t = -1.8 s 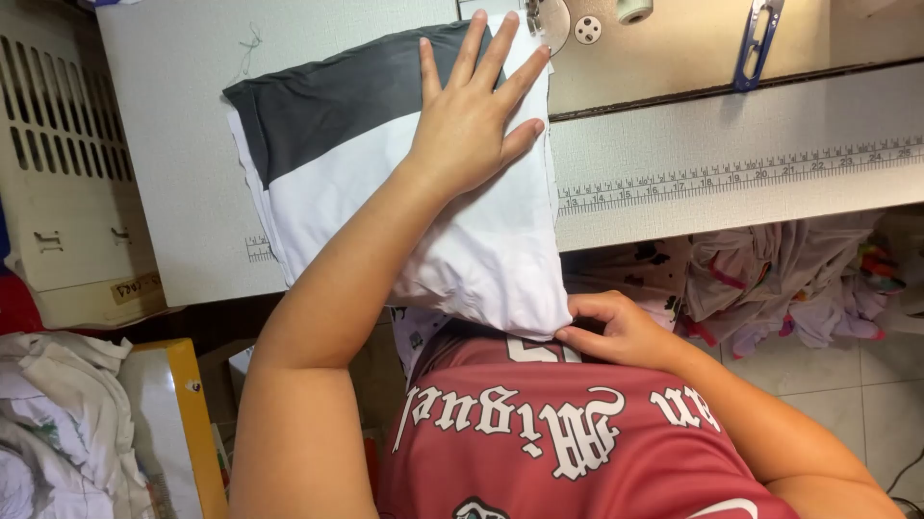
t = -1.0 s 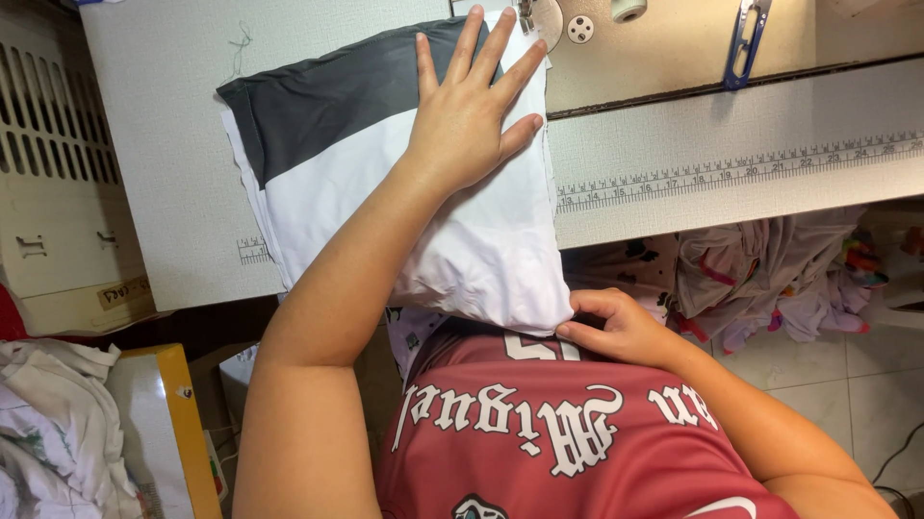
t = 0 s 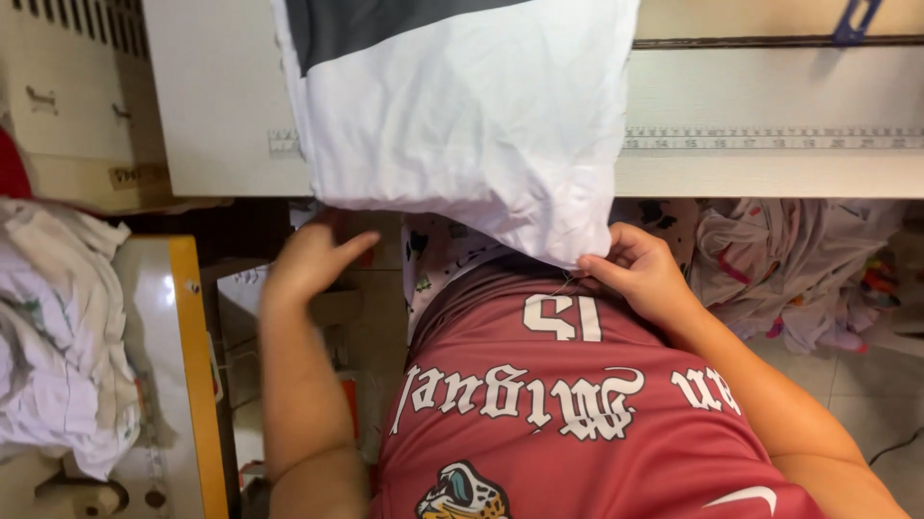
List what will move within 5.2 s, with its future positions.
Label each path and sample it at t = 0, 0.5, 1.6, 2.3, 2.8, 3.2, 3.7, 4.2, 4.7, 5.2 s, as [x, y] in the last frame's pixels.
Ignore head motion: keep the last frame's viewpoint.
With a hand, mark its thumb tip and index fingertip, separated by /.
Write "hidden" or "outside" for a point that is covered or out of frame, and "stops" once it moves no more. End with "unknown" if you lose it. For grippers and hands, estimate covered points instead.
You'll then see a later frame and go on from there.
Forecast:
white and dark gray garment: [462, 87] [466, 86] [466, 81] [465, 74] [464, 59] [460, 73] [462, 68] [461, 49] [459, 16] outside
left hand: [380, 238]/[341, 250] [376, 246]/[378, 244] [492, 60]/outside [488, 40]/outside [488, 38]/outside [489, 35]/outside [490, 35]/outside [485, 4]/outside outside outside
right hand: [577, 264]/[587, 258] [588, 245]/[591, 230] [576, 247]/[574, 248] [585, 254]/[584, 263] [594, 264]/[603, 224] [575, 240]/[572, 249] [591, 240]/[617, 262] [593, 234]/[601, 221] [607, 187]/[621, 123] [614, 150]/[618, 89]

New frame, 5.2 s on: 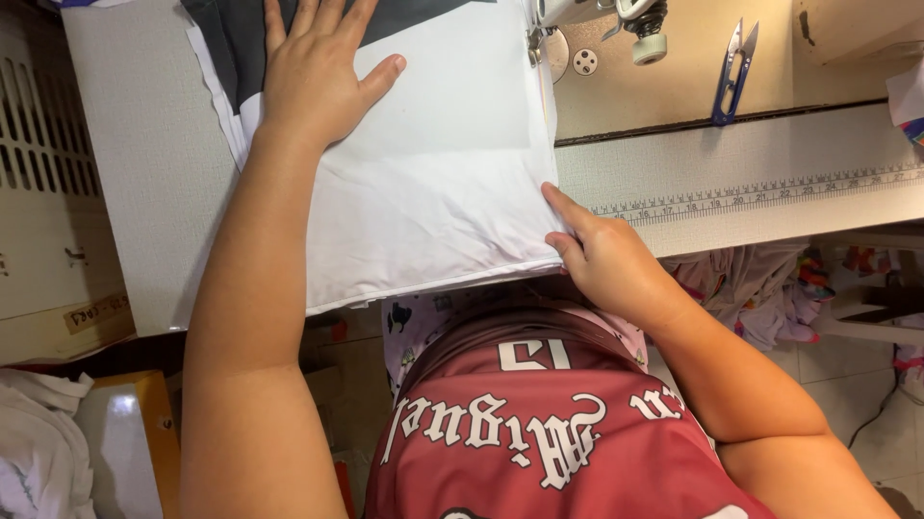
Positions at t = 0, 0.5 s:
white and dark gray garment: [393, 123] [390, 100]
left hand: [400, 58]/outside [395, 39]/outside
right hand: [554, 239]/[548, 184] [555, 210]/[548, 158]

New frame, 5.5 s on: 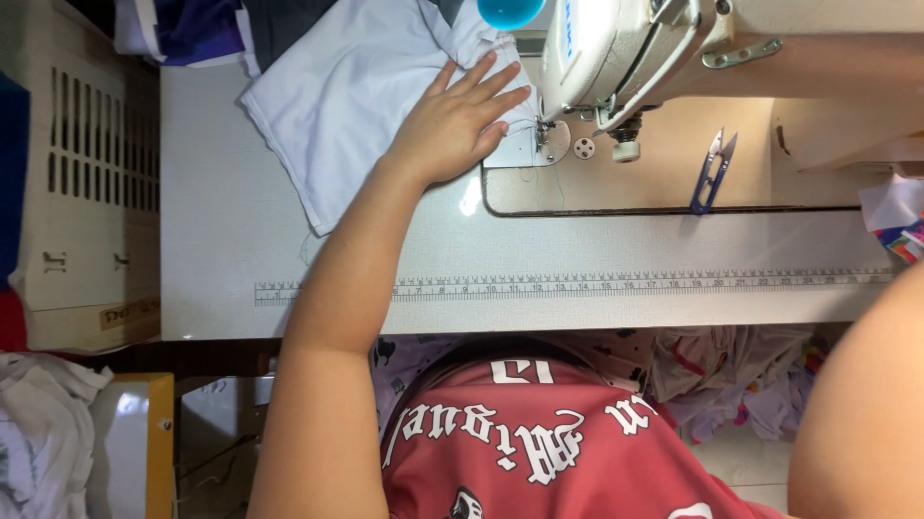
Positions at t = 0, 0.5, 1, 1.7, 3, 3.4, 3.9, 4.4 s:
white and dark gray garment: [368, 87] [366, 81] [357, 82] [329, 114] [297, 115] [299, 115] [290, 121] [289, 112]
blue thread snips: [713, 173] [713, 173] [713, 173] [704, 177] [421, 182] [418, 185] [462, 314] [500, 204]
left hand: [504, 124]/[527, 89] [503, 125]/[525, 89] [481, 134]/[502, 96] [448, 158]/[448, 138] [401, 146]/[402, 157] [400, 149]/[402, 157] [447, 159]/[448, 119] [428, 134]/[420, 129]

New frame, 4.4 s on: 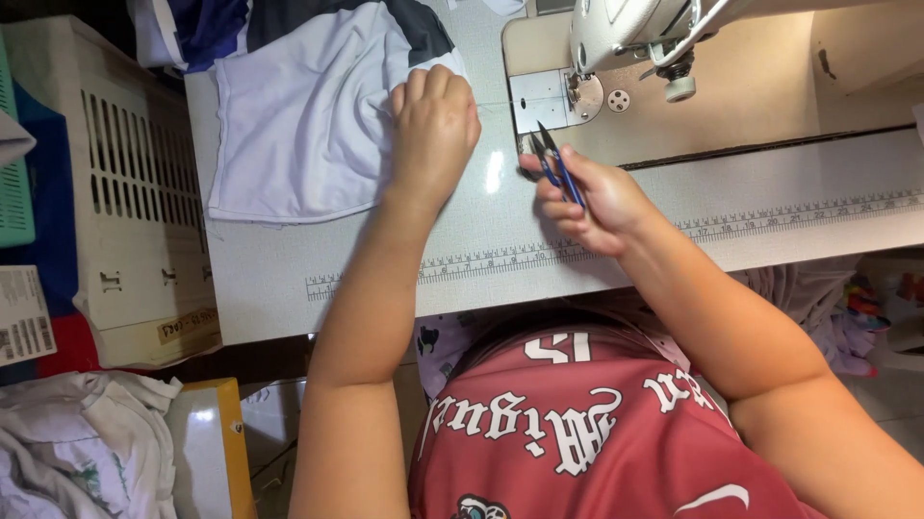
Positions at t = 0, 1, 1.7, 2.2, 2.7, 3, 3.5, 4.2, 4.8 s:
white and dark gray garment: [329, 104] [346, 124] stops
blue thread snips: [557, 166] [618, 234] [481, 242] [474, 241] [493, 251] [473, 244] [463, 247] [676, 175] [792, 134]
left hand: [471, 106]/[464, 102] [414, 290]/[415, 289] [442, 262]/[440, 262] [451, 270]/[451, 270] [432, 277]/[433, 280] [440, 284]/[441, 285] [443, 285]/[443, 286] [407, 368]/[409, 340] [523, 159]/[521, 136]
right hand: [563, 148]/[525, 162] [623, 228]/[589, 222] [493, 257]/[477, 224] [480, 252]/[468, 224] [496, 265]/[485, 235] [478, 257]/[467, 228] [469, 259]/[458, 230] [670, 190]/[671, 155] [694, 135]/[702, 109]

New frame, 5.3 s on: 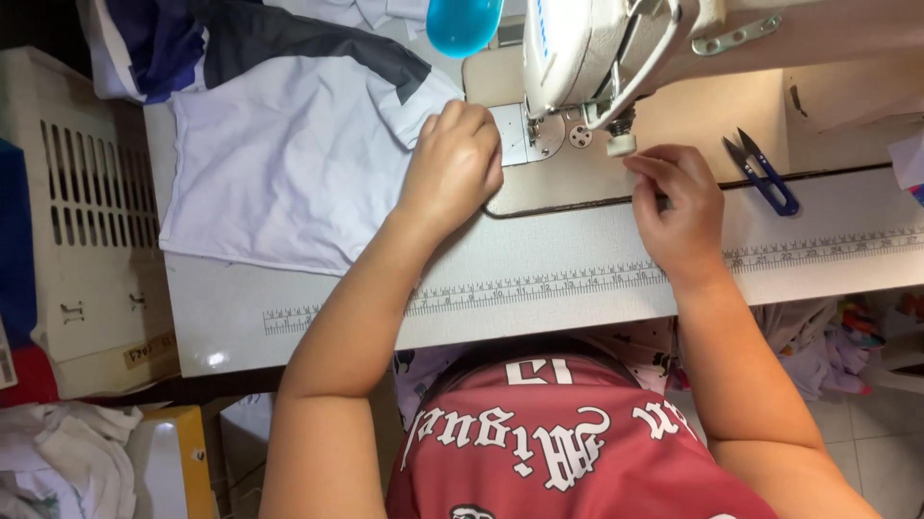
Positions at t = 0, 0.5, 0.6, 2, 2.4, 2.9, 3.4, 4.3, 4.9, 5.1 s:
white and dark gray garment: [296, 144] [296, 144] [296, 144] [296, 144] [296, 144] [296, 144] [296, 144] [296, 144] [308, 146] [333, 165]
left hand: [490, 148]/[487, 150] [483, 143]/[476, 121] [511, 148]/[503, 131] [507, 150]/[501, 153] [518, 152]/[519, 147] [532, 160]/[532, 151] [529, 154]/[533, 153] [480, 131]/[501, 105] [414, 286]/[397, 262] [397, 318]/[399, 309]
right hand: [645, 172]/[628, 160] [647, 171]/[626, 161] [647, 171]/[626, 161] [644, 171]/[625, 161] [643, 170]/[626, 163] [643, 169]/[626, 161] [644, 168]/[626, 162] [646, 171]/[627, 162] [639, 184]/[619, 176] [583, 234]/[567, 223]

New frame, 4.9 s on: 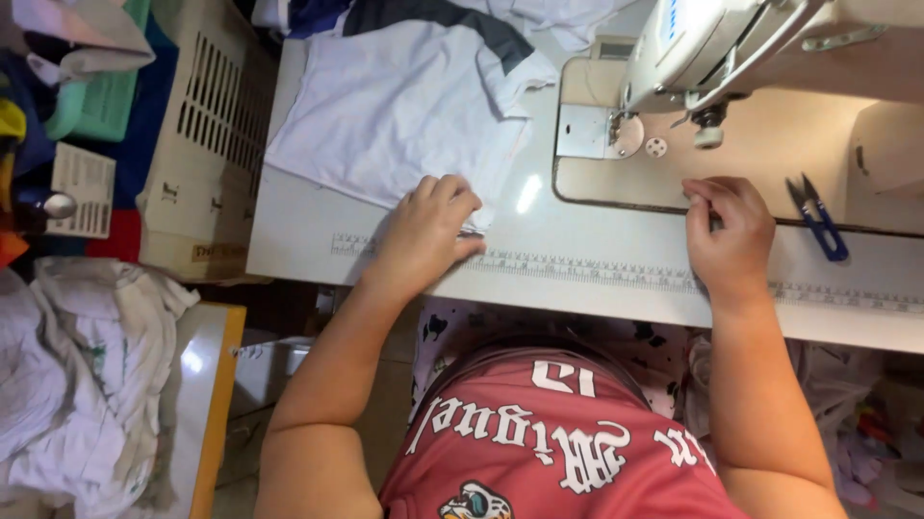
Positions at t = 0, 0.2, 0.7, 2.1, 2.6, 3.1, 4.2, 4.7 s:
white and dark gray garment: [411, 101] [430, 120] [417, 212] [461, 229] [457, 222] stops
blue thread snips: [817, 219] [817, 219] [817, 219] [817, 219] [790, 222] [758, 225] [338, 138] [335, 134]
left hand: [477, 239]/[469, 212] [459, 259]/[463, 250] [380, 328]/[388, 303] [296, 146]/[305, 116] [295, 132]/[299, 124] [287, 130]/[289, 128] [281, 124]/[281, 123] [271, 117]/[276, 118]
right hand: [705, 192]/[688, 181] [648, 219]/[636, 206] [517, 290]/[514, 233] [536, 188]/[539, 158] [788, 227]/[795, 249] [733, 239]/[748, 188] [338, 145]/[325, 127] [336, 142]/[324, 119]

